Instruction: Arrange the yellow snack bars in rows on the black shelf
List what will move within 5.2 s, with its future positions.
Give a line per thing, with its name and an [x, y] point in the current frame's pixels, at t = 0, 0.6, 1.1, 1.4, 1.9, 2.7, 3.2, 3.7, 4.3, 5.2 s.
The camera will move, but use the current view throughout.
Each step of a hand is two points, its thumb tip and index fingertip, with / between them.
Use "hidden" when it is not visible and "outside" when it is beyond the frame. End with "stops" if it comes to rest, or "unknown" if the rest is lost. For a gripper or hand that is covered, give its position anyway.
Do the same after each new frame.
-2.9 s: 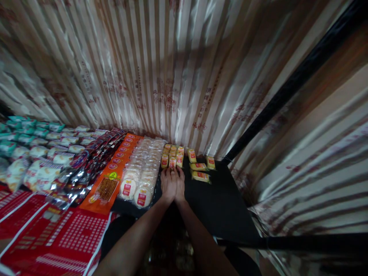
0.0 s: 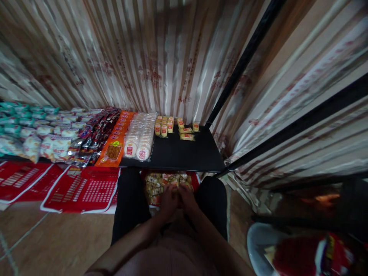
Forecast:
yellow snack bar with red label: hidden [174, 171] [175, 147] [175, 137] [171, 131] stops
left hand: [175, 193]/[178, 189] [174, 180]/[172, 171] [172, 157]/[172, 147] [172, 150]/[171, 139] [170, 144]/[168, 135] [170, 144]/[169, 137] [170, 144]/[168, 137] [170, 143]/[170, 138] [179, 184]/[182, 182] [173, 189]/[175, 191]
right hand: [178, 188]/[178, 184] [177, 175]/[177, 170] [177, 150]/[177, 146] [177, 140]/[177, 136] [173, 134]/[174, 130] [173, 136]/[174, 128] [172, 136]/[173, 129] [174, 140]/[174, 131] [181, 175]/[178, 177] unknown

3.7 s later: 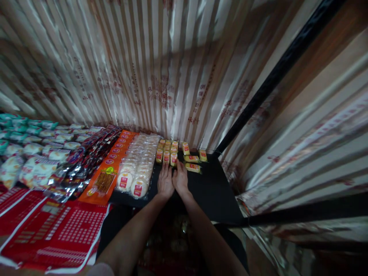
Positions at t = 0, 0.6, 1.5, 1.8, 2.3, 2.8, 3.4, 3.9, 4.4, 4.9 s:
yellow snack bar with red label: hidden hidden hidden [180, 243] [173, 226] [170, 202] [165, 179] [161, 160] stops
left hand: [172, 176]/[171, 167] [180, 238]/[184, 234] [172, 241]/[174, 242] [178, 253]/[181, 238] [170, 227]/[171, 227] [168, 202]/[166, 195] [162, 182]/[161, 171] [165, 175]/[161, 166] [162, 170]/[160, 162] [162, 171]/[160, 164]
right hand: [177, 171]/[176, 160] [184, 223]/[179, 224] unknown

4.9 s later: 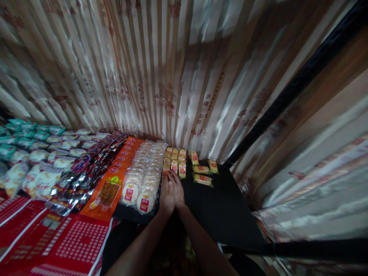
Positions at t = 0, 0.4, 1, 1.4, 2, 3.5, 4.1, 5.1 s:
left hand: [170, 184]/[167, 175] [170, 182]/[169, 175] [171, 183]/[171, 174] [175, 185]/[172, 175] [176, 181]/[174, 171] [180, 179]/[181, 168] [179, 180]/[181, 167] [177, 179]/[176, 167]
right hand: [170, 183]/[167, 173] [169, 183]/[167, 173] [169, 183]/[166, 174] [182, 182]/[181, 171] [181, 177]/[180, 166] [188, 160]/[186, 156] [184, 149]/[182, 148] [176, 144]/[173, 147]

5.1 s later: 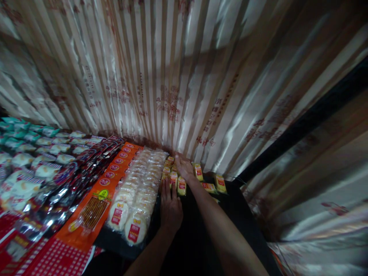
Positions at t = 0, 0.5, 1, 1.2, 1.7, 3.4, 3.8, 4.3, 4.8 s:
yellow snack bar with red label: hidden hidden hidden hidden hidden hidden outside [168, 272] [173, 210]
left hand: [176, 198]/[175, 183] [175, 198]/[173, 183] [174, 197]/[173, 183] [174, 196]/[173, 183] [179, 213]/[185, 203] unknown
right hand: [177, 155]/[174, 157] [189, 186]/[187, 177] [184, 191]/[185, 181] [184, 193]/[184, 182] [192, 216]/[188, 200] outside outside outside [176, 222]/[177, 214]

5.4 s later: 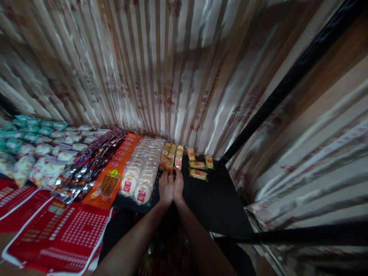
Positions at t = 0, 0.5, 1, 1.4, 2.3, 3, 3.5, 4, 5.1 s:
yellow snack bar with red label: hidden hidden hidden hidden hidden hidden hidden [165, 231] [177, 193]
left hand: [169, 176]/[168, 171] [171, 175]/[171, 169] [171, 177]/[171, 170] [172, 189]/[173, 184] [150, 236]/[151, 229] [150, 222]/[152, 221] [155, 234]/[156, 225] [165, 244]/[162, 231] [175, 203]/[174, 195]
right hand: [172, 175]/[173, 167] [172, 176]/[172, 169] [170, 177]/[168, 170] [174, 190]/[172, 179] [155, 230]/[151, 226] unknown

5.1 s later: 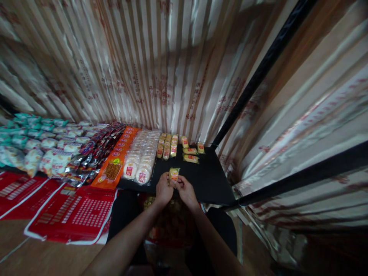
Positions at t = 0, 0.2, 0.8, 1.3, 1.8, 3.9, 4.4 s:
yellow snack bar with red label: [174, 176] [175, 169] [175, 155] stops
left hand: [171, 181]/[170, 175] [172, 174]/[172, 170] [173, 165]/[174, 160] stops
right hand: [175, 182]/[174, 177] [177, 173]/[177, 170] [177, 159]/[178, 158] [177, 160]/[177, 156] [177, 161]/[176, 154] unknown

